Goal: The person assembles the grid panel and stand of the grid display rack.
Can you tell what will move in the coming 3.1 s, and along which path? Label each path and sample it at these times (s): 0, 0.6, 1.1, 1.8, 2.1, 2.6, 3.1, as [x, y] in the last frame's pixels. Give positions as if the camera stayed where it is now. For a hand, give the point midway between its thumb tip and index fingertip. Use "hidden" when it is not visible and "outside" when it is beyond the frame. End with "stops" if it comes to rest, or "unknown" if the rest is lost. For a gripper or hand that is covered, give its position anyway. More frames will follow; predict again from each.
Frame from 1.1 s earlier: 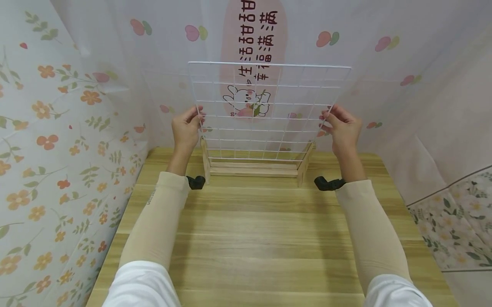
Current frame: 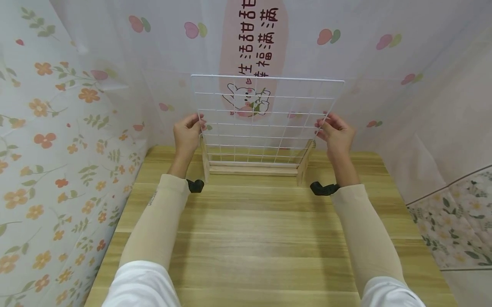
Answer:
right hand: [324, 116] [322, 119] [320, 123] [320, 125] [320, 125] [320, 125] [330, 112]

